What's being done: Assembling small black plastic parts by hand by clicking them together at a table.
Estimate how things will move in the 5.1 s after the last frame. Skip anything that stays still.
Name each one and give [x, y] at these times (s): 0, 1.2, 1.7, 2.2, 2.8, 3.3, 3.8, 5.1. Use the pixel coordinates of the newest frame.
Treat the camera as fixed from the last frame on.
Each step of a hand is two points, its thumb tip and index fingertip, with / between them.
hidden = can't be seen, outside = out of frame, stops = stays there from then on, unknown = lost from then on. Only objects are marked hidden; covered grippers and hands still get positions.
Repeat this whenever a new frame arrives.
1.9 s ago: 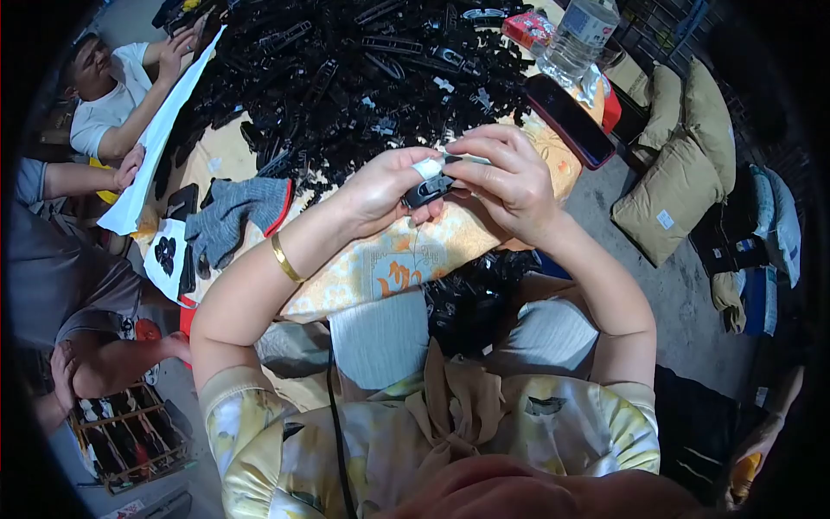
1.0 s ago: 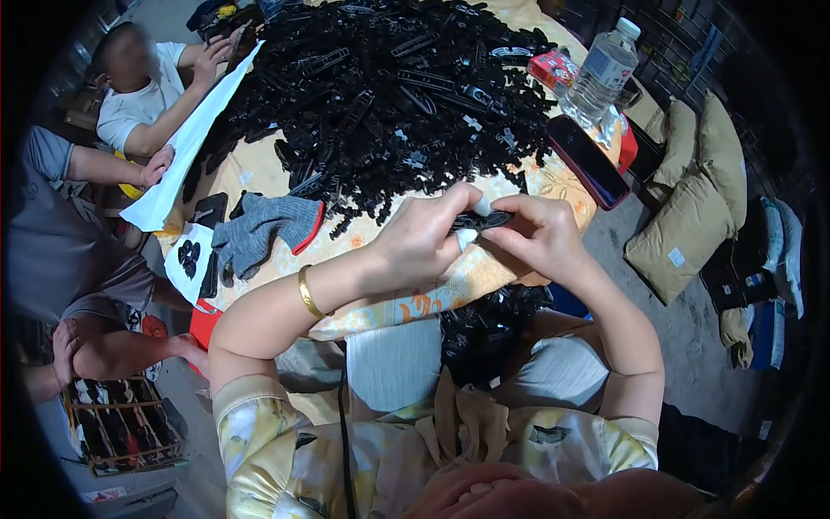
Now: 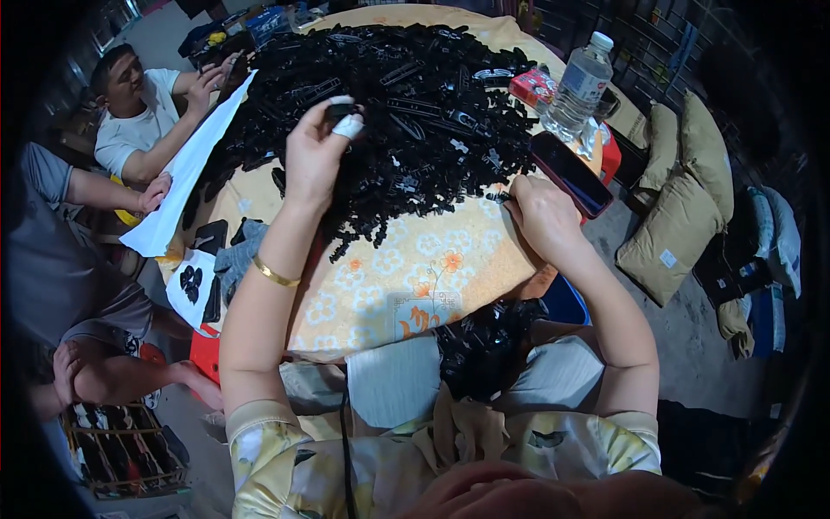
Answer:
black plastic hair clip: [341, 115] [447, 193] [438, 223] [449, 223] [456, 216] hidden hidden hidden
black plastic hair clip: hidden hidden hidden hidden hidden hidden [371, 152] [446, 240]
left hand: [355, 120]/[350, 100] [448, 202]/[447, 169] [437, 193]/[453, 196] [448, 222]/[459, 218] [451, 231]/[454, 206] [287, 168]/[308, 145] [365, 139]/[362, 120] [444, 217]/[460, 217]
right hand: [507, 203]/[520, 200] [474, 198]/[472, 184] [468, 232]/[453, 222] [468, 237]/[456, 221] [463, 230]/[466, 202] [528, 280]/[527, 264] [491, 202]/[496, 194] [479, 244]/[464, 234]

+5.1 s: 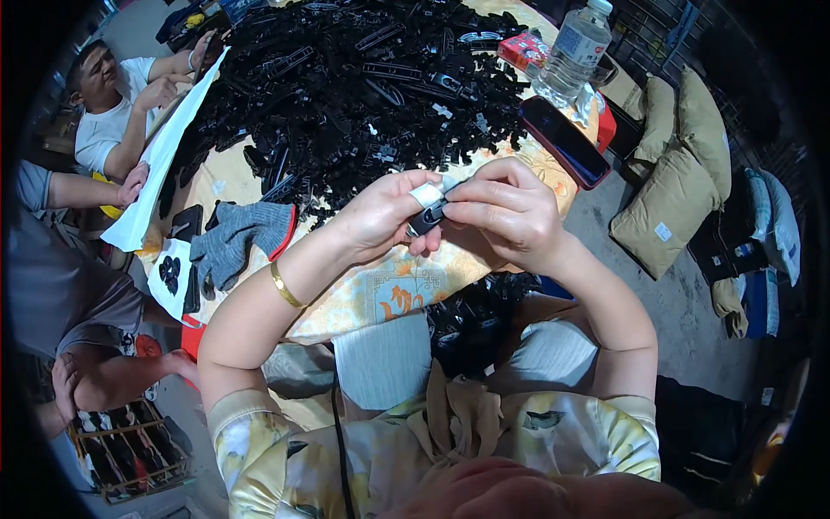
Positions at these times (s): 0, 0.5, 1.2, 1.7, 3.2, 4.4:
black plastic hair clip: [431, 214] [442, 202] hidden hidden hidden hidden
black plastic hair clip: hidden hidden hidden [390, 117] [438, 206] hidden
left hand: [429, 189]/[447, 189] [438, 224]/[444, 196] [321, 163]/[337, 132] [366, 119]/[368, 98] [442, 207]/[452, 203] [310, 97]/[306, 89]
right hand: [468, 219]/[451, 209] [461, 216]/[458, 181] [496, 211]/[493, 194] [495, 156]/[508, 150] [466, 222]/[453, 204] [478, 139]/[484, 130]

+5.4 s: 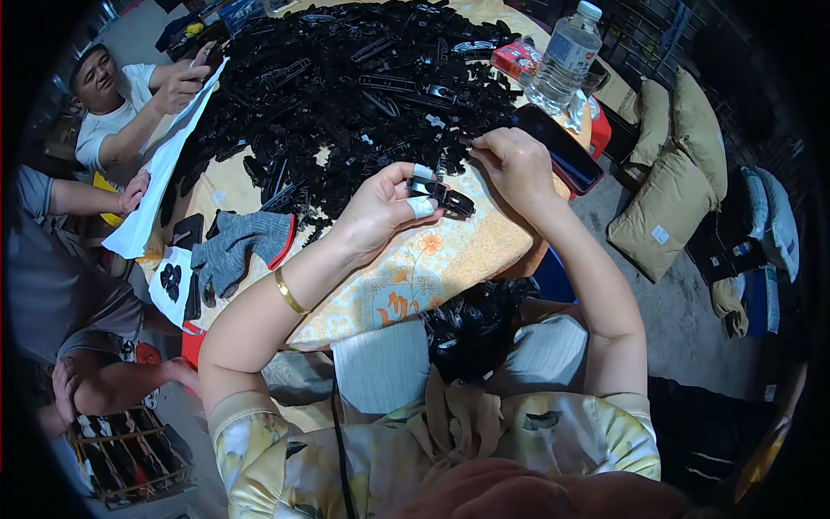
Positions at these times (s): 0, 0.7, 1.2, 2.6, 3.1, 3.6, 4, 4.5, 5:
black plastic hair clip: [442, 197] [423, 182] [433, 190] [466, 246] hidden hidden hidden hidden hidden
gray work glove with red cuff: [241, 244] [241, 244] [241, 244] [241, 244] [265, 239] [189, 167] [196, 222] stops
left hand: [430, 204]/[431, 179] [425, 195]/[422, 168] [426, 181]/[433, 155] [428, 234]/[429, 194] [254, 250]/[251, 218] [175, 185]/[172, 160] [270, 212]/[260, 183] [346, 147]/[323, 118] [368, 96]/[369, 63]
right hand: [477, 153]/[480, 145] [455, 199]/[454, 189] [472, 158]/[471, 146] [484, 244]/[479, 229] [505, 266]/[494, 245] [416, 261]/[406, 246] [393, 252]/[379, 227] [447, 180]/[439, 161] [426, 208]/[421, 187]

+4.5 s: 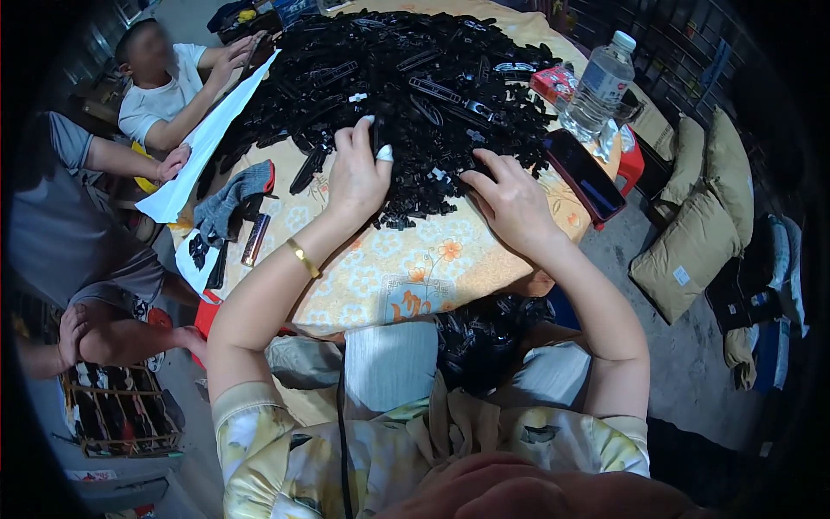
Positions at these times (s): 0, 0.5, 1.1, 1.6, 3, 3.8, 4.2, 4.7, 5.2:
black plastic hair clip: hidden hidden [456, 189] [447, 170] [456, 205] [498, 283] hidden hidden hidden
black plastic hair clip: hidden hidden hidden hidden hidden hidden hidden [423, 148] [452, 191]
left hand: [385, 150]/[366, 120] [410, 105]/[414, 74] [433, 206]/[451, 175] [446, 182]/[450, 156] [452, 209]/[463, 207] [434, 180]/[434, 145] [381, 145]/[377, 127] [408, 145]/[414, 140] [455, 206]/[462, 178]
right hand: [475, 194]/[469, 175] [452, 217]/[449, 197] [486, 168]/[488, 156] [480, 186]/[481, 178] [481, 226]/[469, 212] [509, 282]/[512, 268] [490, 218]/[498, 207] [484, 208]/[502, 195] [484, 209]/[482, 195]

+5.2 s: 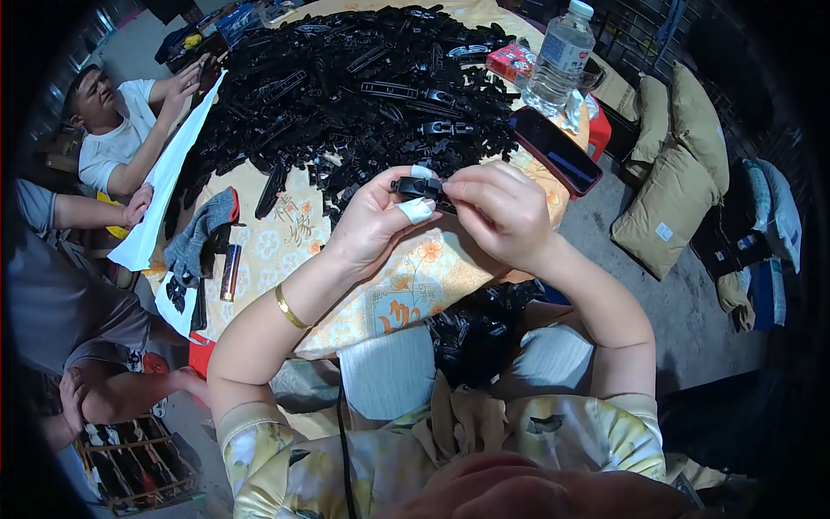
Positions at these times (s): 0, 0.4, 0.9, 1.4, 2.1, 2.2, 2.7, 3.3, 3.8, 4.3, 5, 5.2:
black plastic hair clip: hidden hidden hidden hidden [383, 157] [419, 181] [423, 197] [424, 195] [451, 246] [435, 263] stops
black plastic hair clip: [446, 128] [446, 128] [446, 128] [446, 128] [446, 128] [446, 128] [446, 128] [446, 128] [446, 128] [416, 195] [422, 200] [421, 200]
left hand: [426, 204]/[429, 173] [426, 200]/[427, 175] [432, 216]/[429, 187] [331, 179]/[330, 151] [394, 175]/[390, 136] [415, 196]/[421, 164] [434, 215]/[438, 189] [430, 209]/[428, 179] [447, 254]/[441, 233] [423, 206]/[421, 178] [430, 216]/[429, 190] [430, 216]/[428, 190]
right hand: [458, 202]/[454, 189] [456, 208]/[449, 193] [443, 222]/[441, 195] [487, 255]/[489, 237] [487, 177]/[487, 163] [490, 171]/[488, 156] [453, 212]/[455, 201] [440, 214]/[444, 188] [470, 139]/[468, 114] [451, 219]/[456, 188] [451, 204]/[446, 186] [442, 210]/[445, 194]

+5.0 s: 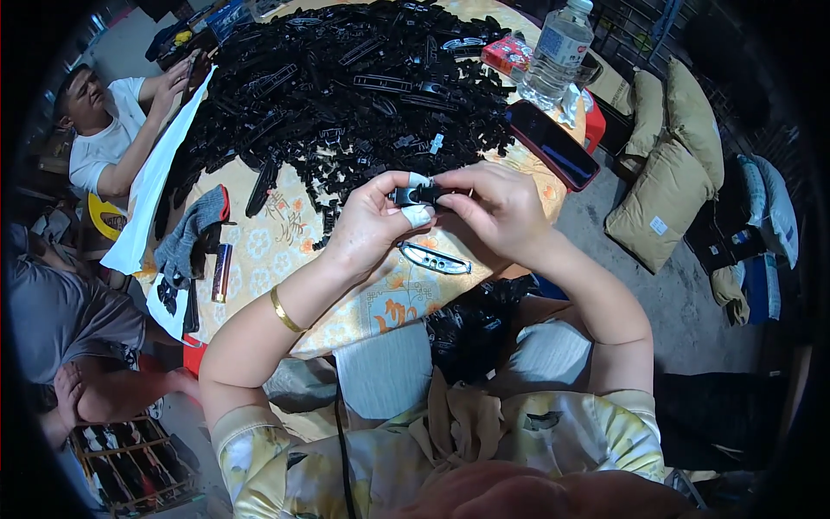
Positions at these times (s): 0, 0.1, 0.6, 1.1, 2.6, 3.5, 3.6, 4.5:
black plastic hair clip: [418, 196] [416, 196] [418, 184] [414, 228] [456, 236] stops
black plastic hair clip: hidden hidden hidden hidden [357, 163] [415, 184] [418, 181] [415, 201]
left hand: [426, 211]/[424, 185] [425, 212]/[423, 185] [420, 197]/[417, 168] [415, 191]/[431, 199] [351, 169]/[352, 136] [417, 199]/[416, 172] [417, 195]/[415, 169] [424, 216]/[432, 198]
right hand: [447, 199]/[442, 180] [438, 206]/[441, 189] [442, 195]/[445, 186] [439, 226]/[433, 204] [480, 171]/[490, 165] [443, 194]/[446, 182] [444, 193]/[447, 182] [449, 215]/[447, 195]

